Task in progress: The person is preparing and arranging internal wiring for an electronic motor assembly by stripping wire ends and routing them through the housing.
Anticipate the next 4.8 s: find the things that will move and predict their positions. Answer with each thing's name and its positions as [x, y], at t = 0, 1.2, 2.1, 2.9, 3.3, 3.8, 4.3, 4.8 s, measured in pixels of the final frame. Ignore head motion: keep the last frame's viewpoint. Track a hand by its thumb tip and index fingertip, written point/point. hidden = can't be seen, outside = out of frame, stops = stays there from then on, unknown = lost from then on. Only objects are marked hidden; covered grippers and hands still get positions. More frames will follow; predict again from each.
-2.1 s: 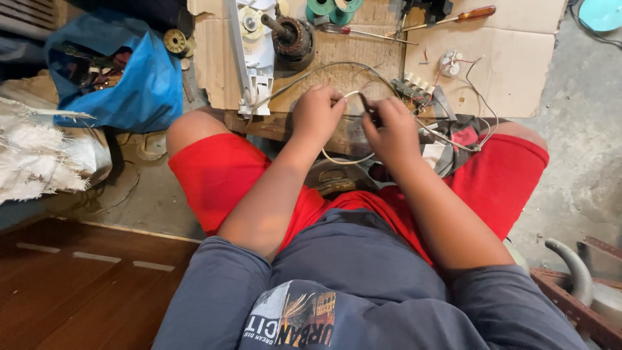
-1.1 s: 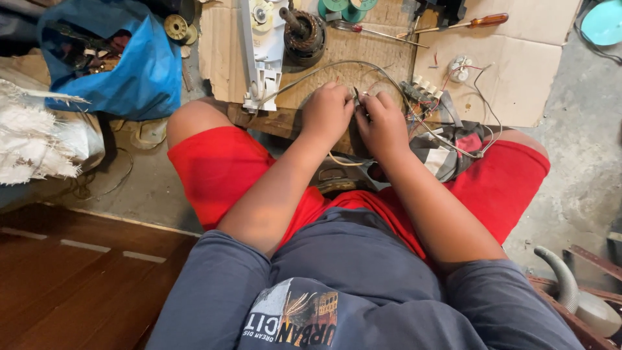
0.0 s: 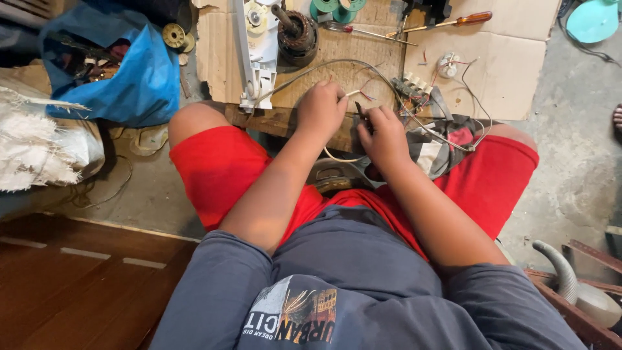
white sheathed electrical cable: [351, 93] [345, 96] [345, 96] [350, 97] [350, 92] [363, 99] [369, 108] [369, 108]
small dark utility knife: [363, 114] [353, 98] [352, 98] [354, 109] [361, 117] [389, 102] stops
left hand: [346, 100]/[342, 99] [344, 101]/[341, 99] [344, 101]/[340, 101] [346, 100]/[341, 100] [344, 101]/[338, 100] [358, 108]/[356, 105] [365, 113]/[366, 110] [368, 107]/[370, 108]
right hand: [360, 124]/[362, 116] [350, 104]/[351, 98] [349, 104]/[350, 97] [358, 119]/[355, 112] [360, 127]/[361, 116] [372, 105]/[382, 92] [381, 101]/[381, 92] [381, 100]/[379, 93]

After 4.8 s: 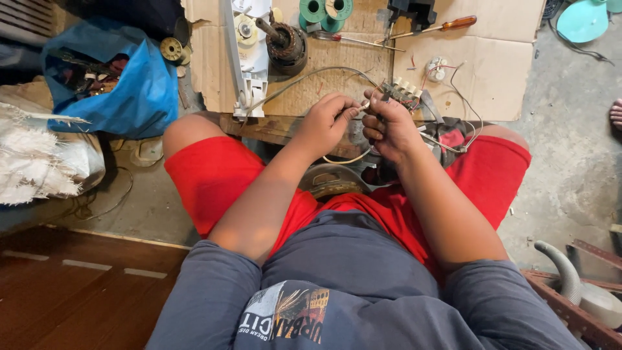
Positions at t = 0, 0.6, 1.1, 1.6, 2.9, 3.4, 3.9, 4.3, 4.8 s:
white sheathed electrical cable: [360, 109] [359, 107] [362, 111] [353, 96] [345, 98] [345, 96] [346, 97] [348, 90] [344, 98]
small dark utility knife: [383, 100] [389, 97] [392, 96] [388, 93] [353, 100] [352, 98] [350, 108] [366, 104] [353, 97]
left hand: [357, 108]/[359, 109] [364, 118]/[358, 106] [360, 109]/[362, 114] [336, 105]/[344, 99] [343, 91]/[337, 97] [345, 89]/[336, 99] [345, 90]/[335, 95] [347, 91]/[337, 90] [347, 90]/[337, 96]
right hand: [371, 101]/[370, 94] [370, 100]/[382, 89] [371, 103]/[375, 89] [361, 96]/[374, 86] [350, 105]/[350, 93] [349, 103]/[349, 94] [351, 119]/[349, 111] [360, 110]/[363, 100] [348, 105]/[350, 92]

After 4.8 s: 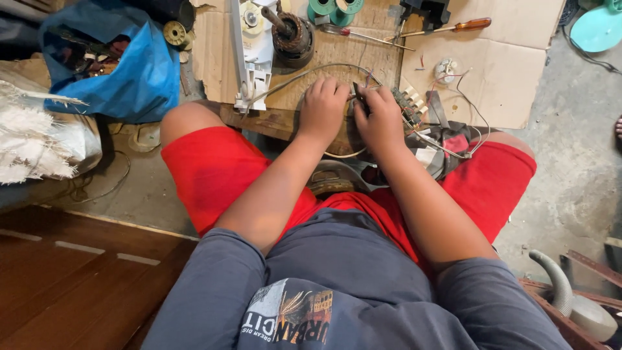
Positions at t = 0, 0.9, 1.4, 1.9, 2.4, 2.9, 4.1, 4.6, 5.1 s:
white sheathed electrical cable: [351, 96] [353, 96] [350, 93] [348, 90] [352, 88] [360, 98] [368, 104] [368, 108] [365, 100]
small dark utility knife: [360, 96] [358, 108] [359, 95] [350, 92] [364, 109] [372, 107] stops
left hand: [354, 88]/[344, 94] [353, 89]/[341, 96] [352, 93]/[341, 91] [349, 95]/[340, 89] [350, 93]/[339, 90] [357, 102]/[355, 99] [369, 109]/[365, 99] [355, 103]/[368, 103] [361, 104]/[362, 102]
right hand: [355, 103]/[357, 91] [357, 119]/[356, 110] [356, 102]/[357, 90] [354, 101]/[351, 91] [365, 121]/[366, 107] [371, 96]/[375, 93] [381, 97]/[393, 93] [382, 96]/[388, 97] [373, 90]/[382, 91]

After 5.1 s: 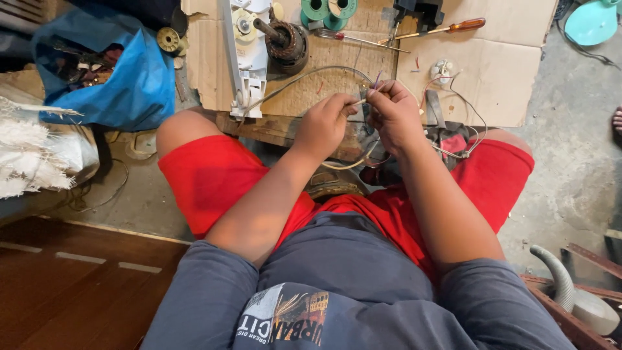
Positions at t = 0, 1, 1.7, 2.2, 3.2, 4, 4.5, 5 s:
white sheathed electrical cable: [360, 102] [347, 91] [340, 96] [339, 98] [340, 94] [339, 96] [345, 89] [353, 103]
small dark utility knife: [367, 110] [366, 102] [347, 99] [340, 96] [339, 92] [335, 96] [359, 103] [358, 99]
left hand: [356, 106]/[356, 104] [339, 95]/[338, 82] [337, 86]/[332, 91] [335, 87]/[330, 92] [334, 89]/[332, 88] [331, 90]/[330, 87] [340, 91]/[332, 89] [352, 104]/[347, 104]
right hand: [368, 92]/[376, 93] [362, 113]/[378, 107] [349, 107]/[349, 98] [343, 101]/[345, 100] [347, 107]/[345, 97] [346, 113]/[342, 102] [364, 112]/[364, 105] [364, 95]/[367, 92]

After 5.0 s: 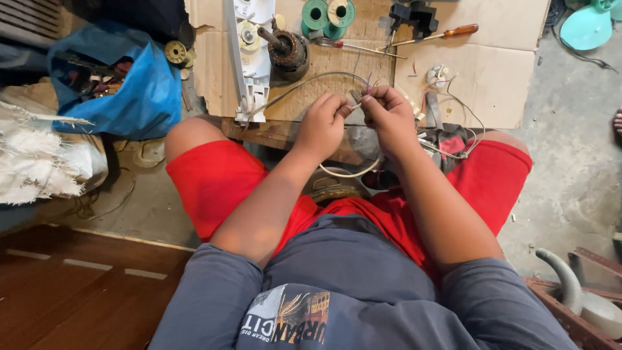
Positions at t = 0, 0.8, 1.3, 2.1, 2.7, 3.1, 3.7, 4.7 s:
white sheathed electrical cable: [356, 107] [362, 108] [364, 114] [365, 112] [356, 106] [346, 93] [343, 96] [338, 99]
small dark utility knife: [358, 100] [358, 100] [358, 100] [358, 100] [358, 100] [358, 104] [356, 104] [341, 98]
left hand: [355, 108]/[349, 108] [360, 110]/[362, 108] [364, 120]/[360, 114] [355, 111]/[364, 117] [357, 110]/[358, 102] [332, 95]/[335, 92] [332, 94]/[336, 94] [329, 95]/[331, 97]
right hand: [366, 99]/[369, 96] [373, 97]/[380, 87] [372, 97]/[375, 91] [376, 96]/[375, 96] [373, 93]/[381, 100] [359, 115]/[368, 106] [360, 118]/[365, 109] [346, 109]/[345, 98]

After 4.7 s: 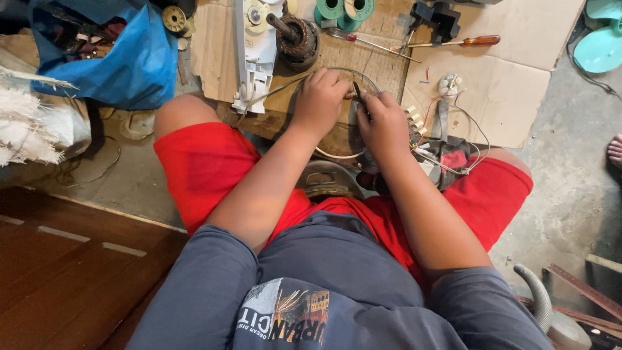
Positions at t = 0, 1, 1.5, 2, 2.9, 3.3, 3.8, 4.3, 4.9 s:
white sheathed electrical cable: [352, 94] [360, 89] [352, 91] [353, 93] [372, 110] [383, 118] [389, 121] stops
small dark utility knife: [361, 96] [372, 113] [362, 91] [357, 94] [380, 104] stops
left hand: [343, 89]/[344, 92] [348, 85]/[345, 86] [343, 88]/[345, 86] [342, 89]/[343, 87] [382, 117]/[377, 110] [384, 117]/[386, 121] [385, 124]/[385, 130] [382, 134]/[385, 134] [386, 133]/[382, 131]
right hand: [359, 106]/[359, 95] [372, 125]/[371, 116] [360, 101]/[359, 90] [359, 106]/[361, 100] [386, 103]/[390, 95] [395, 104]/[397, 100] [400, 105]/[403, 100] [397, 116]/[407, 105] [395, 107]/[407, 99]

